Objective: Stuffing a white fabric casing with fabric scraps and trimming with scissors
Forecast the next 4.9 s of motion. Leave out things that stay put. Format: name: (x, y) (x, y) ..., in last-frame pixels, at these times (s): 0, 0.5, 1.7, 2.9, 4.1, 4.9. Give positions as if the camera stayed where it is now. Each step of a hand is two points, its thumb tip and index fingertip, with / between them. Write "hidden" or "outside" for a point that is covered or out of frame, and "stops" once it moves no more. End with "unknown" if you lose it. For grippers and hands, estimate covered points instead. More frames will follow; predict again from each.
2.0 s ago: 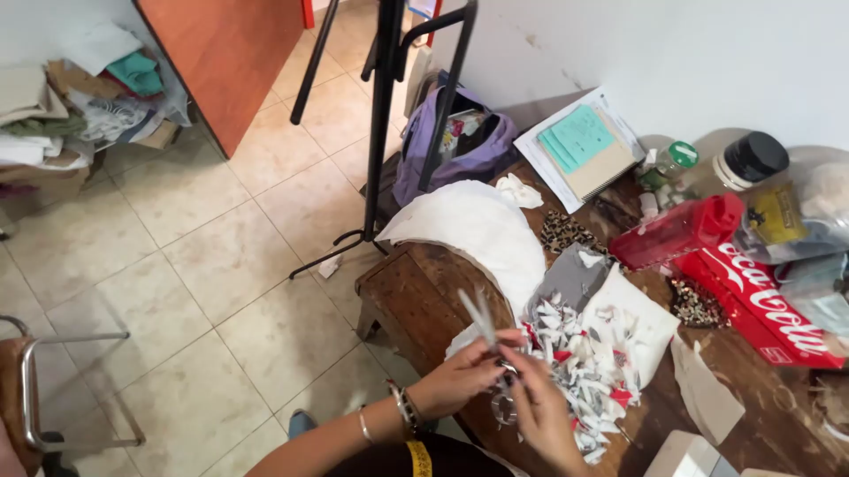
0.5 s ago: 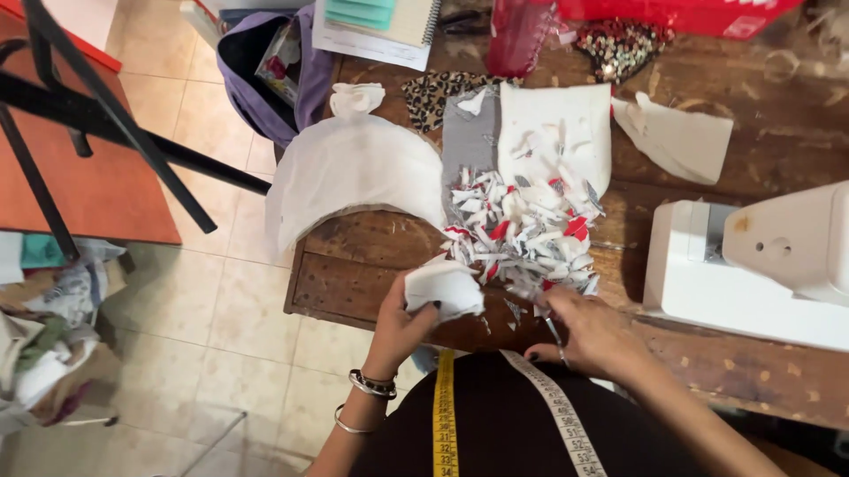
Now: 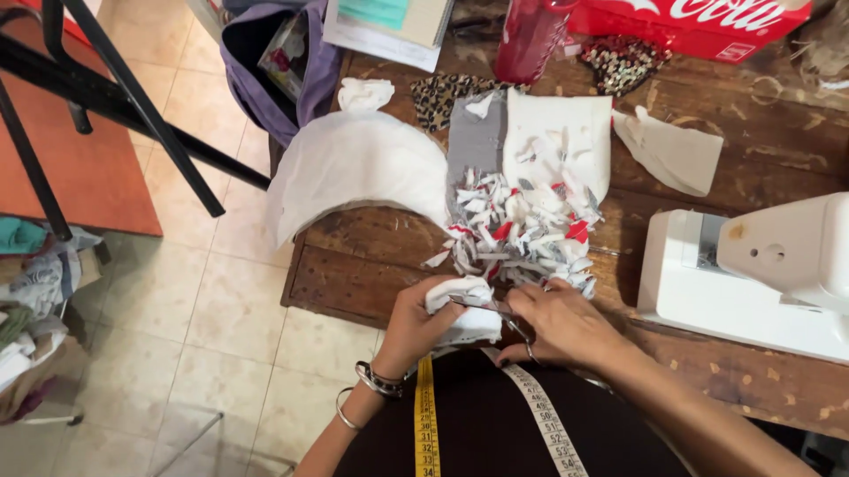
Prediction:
metal scissors: (508, 319) (555, 326) (513, 304) (528, 319) (526, 314) (553, 313)
small folded white fabric piece: (464, 310) (500, 299) (463, 286) (469, 292) (490, 317) (497, 311)
left hand: (467, 304)/(465, 280) (509, 282)/(503, 268) (482, 296)/(469, 262) (483, 278)/(484, 266) (498, 300)/(493, 284) (503, 300)/(500, 282)
right hand: (504, 364)/(517, 313) (534, 354)/(541, 308) (499, 348)/(519, 319) (511, 359)/(525, 328) (519, 360)/(535, 334) (547, 360)/(564, 336)

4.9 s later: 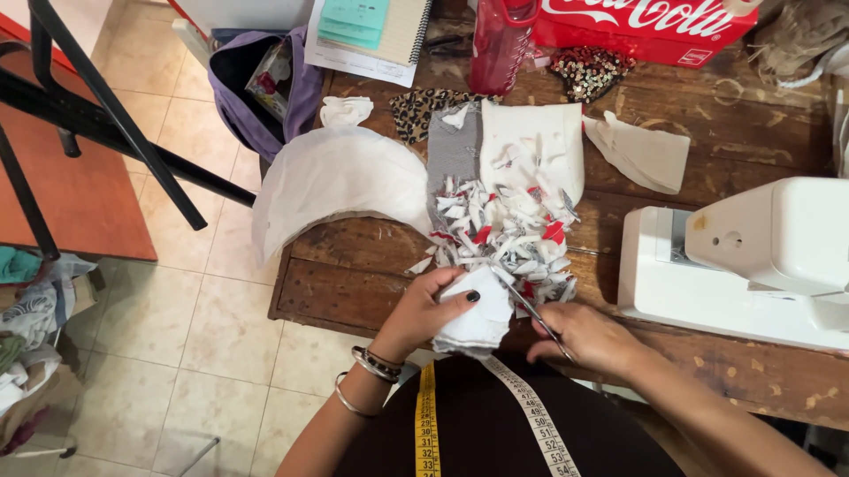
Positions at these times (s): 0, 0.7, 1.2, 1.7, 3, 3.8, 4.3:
metal scissors: (533, 313) (554, 324) (533, 317) (532, 316) (522, 329) (520, 316) (496, 305)
small folded white fabric piece: (474, 310) (467, 313) (479, 322) (479, 309) (465, 305) (453, 296) (455, 295)
left hand: (478, 299)/(477, 282) (479, 301)/(477, 282) (494, 313)/(485, 297) (481, 312)/(485, 297) (477, 301)/(462, 287) (463, 288)/(445, 276) (478, 293)/(454, 284)
right hand: (528, 359)/(545, 335) (547, 364)/(560, 329) (538, 361)/(554, 332) (528, 360)/(543, 333) (523, 380)/(527, 331) (516, 370)/(521, 331) (493, 355)/(507, 338)

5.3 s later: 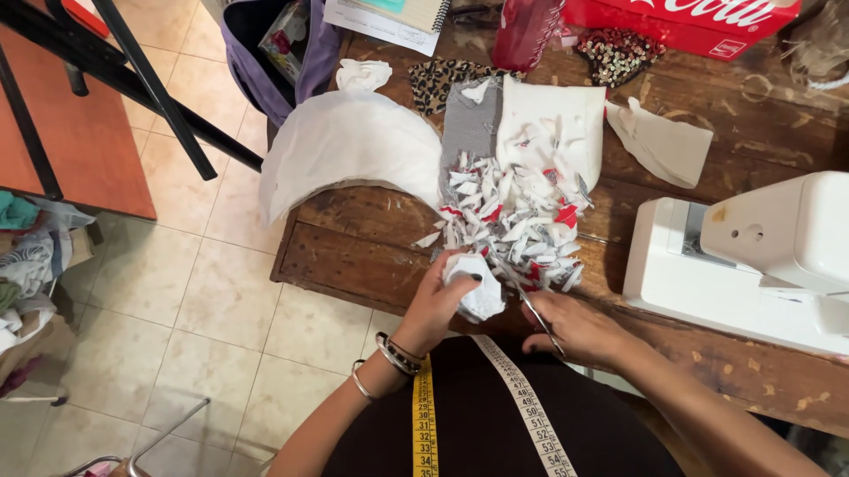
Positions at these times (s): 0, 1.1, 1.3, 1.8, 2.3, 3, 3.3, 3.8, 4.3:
small folded white fabric piece: (474, 285) (484, 296) (476, 289) (487, 286) (491, 293) (487, 285) (495, 290) (483, 283) (492, 282)
left hand: (479, 280)/(474, 263) (498, 288)/(484, 265) (482, 278)/(471, 259) (495, 286)/(478, 251) (497, 284)/(494, 273) (489, 279)/(465, 247) (495, 290)/(494, 276) (490, 279)/(471, 249) (493, 282)/(486, 264)
right hand: (516, 347)/(528, 315) (521, 343)/(540, 316) (531, 334)/(552, 319) (530, 344)/(555, 318) (523, 338)/(546, 317) (526, 343)/(550, 319) (521, 345)/(539, 316) (540, 359)/(553, 318) (525, 336)/(545, 320)

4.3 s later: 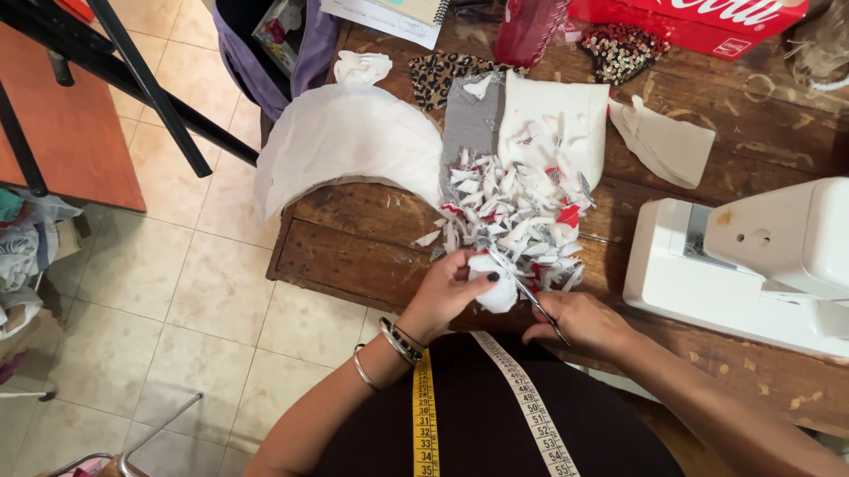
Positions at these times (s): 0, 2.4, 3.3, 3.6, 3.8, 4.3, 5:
metal scissors: (531, 297) hidden (552, 308) (554, 296) (551, 304) (552, 295) (548, 302)
small folded white fabric piece: (494, 282) hidden (512, 273) (500, 261) (502, 258) (504, 257) (533, 268)
left hand: (495, 282)/(487, 263) (488, 233)/(491, 226) (509, 284)/(491, 254) (503, 271)/(497, 244) (506, 262)/(497, 242) (505, 261)/(497, 242) (531, 265)/(524, 257)

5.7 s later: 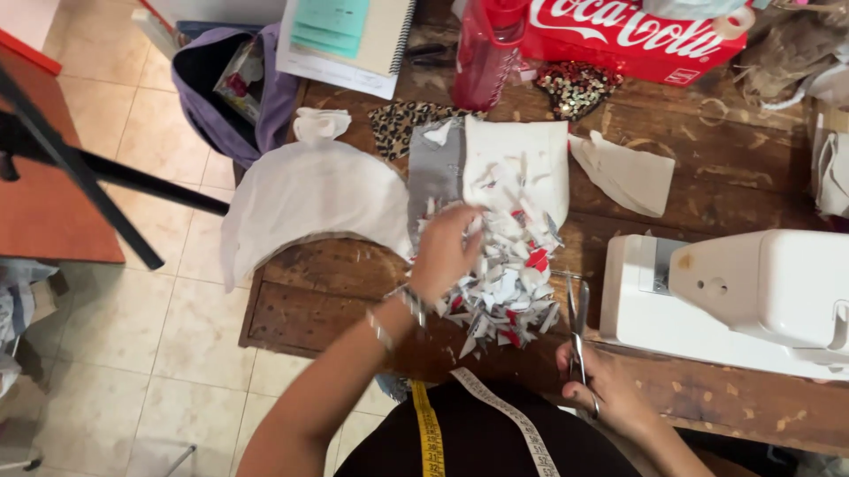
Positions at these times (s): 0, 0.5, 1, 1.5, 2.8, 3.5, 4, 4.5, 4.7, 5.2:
metal scissors: (577, 334) (578, 312) (592, 305) hidden (596, 211) (619, 278) (567, 280) (578, 361) (561, 366) (561, 346)
large cream, grey and red fabric piece: (491, 166) (538, 161) (536, 178) (532, 294) (467, 327) (427, 347) (445, 360) (450, 374) stops
left hand: (481, 230)/(484, 214) (505, 171)/(496, 154) (499, 204)/(495, 188) (463, 320)/(476, 308) (318, 311)/(435, 291) (458, 321)/(467, 244) (476, 309)/(488, 295) (479, 336)/(499, 320) (493, 340)/(500, 325) (498, 333)/(500, 320)
right hand: (564, 385)/(560, 369) (551, 363)/(559, 345) (550, 346)/(561, 332) (594, 342)/(564, 320) (541, 274)/(535, 248) (545, 303)/(556, 293) (523, 329)/(529, 306) (571, 415)/(585, 361) (558, 419)/(561, 362) (565, 397)/(575, 368)

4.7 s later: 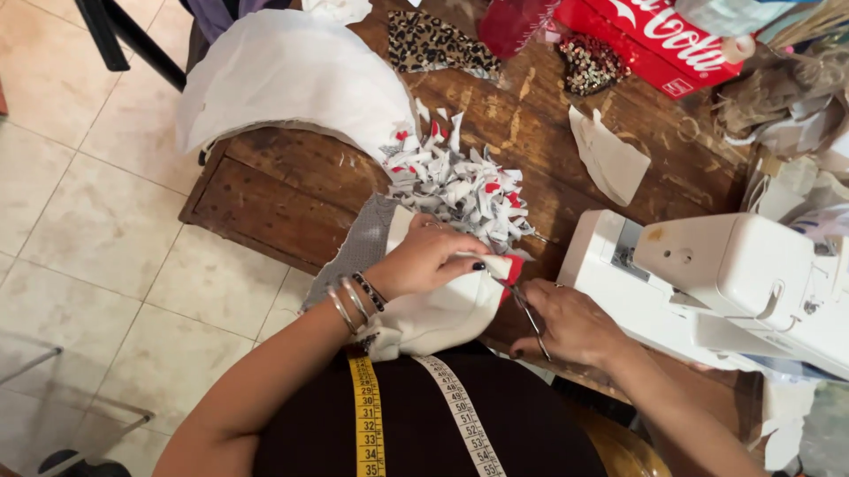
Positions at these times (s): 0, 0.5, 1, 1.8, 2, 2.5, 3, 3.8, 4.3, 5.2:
metal scissors: (524, 307) (524, 293) (515, 303) (521, 305) (523, 302) (543, 306) (525, 311) (545, 324) (524, 314) (520, 305)
large cream, grey and red fabric piece: (422, 298) (421, 293) (429, 291) (429, 293) (432, 294) (439, 296) (436, 300) (442, 303) (434, 305) (432, 291)
left hand: (476, 264)/(485, 253) (482, 260)/(484, 249) (479, 249)/(479, 236) (479, 276)/(481, 223) (469, 266)/(469, 227) (461, 275)/(459, 276) (468, 285)/(458, 289) (473, 288)/(463, 281) (475, 290)/(470, 274) (468, 244)/(477, 258)
right hand: (511, 352)/(524, 305) (517, 337)/(531, 314) (498, 337)/(516, 310) (516, 351)/(524, 310) (513, 341)/(528, 318) (541, 355)/(544, 306) (520, 355)/(535, 326) (541, 372)/(541, 322) (518, 356)/(533, 325) (531, 352)/(524, 334)

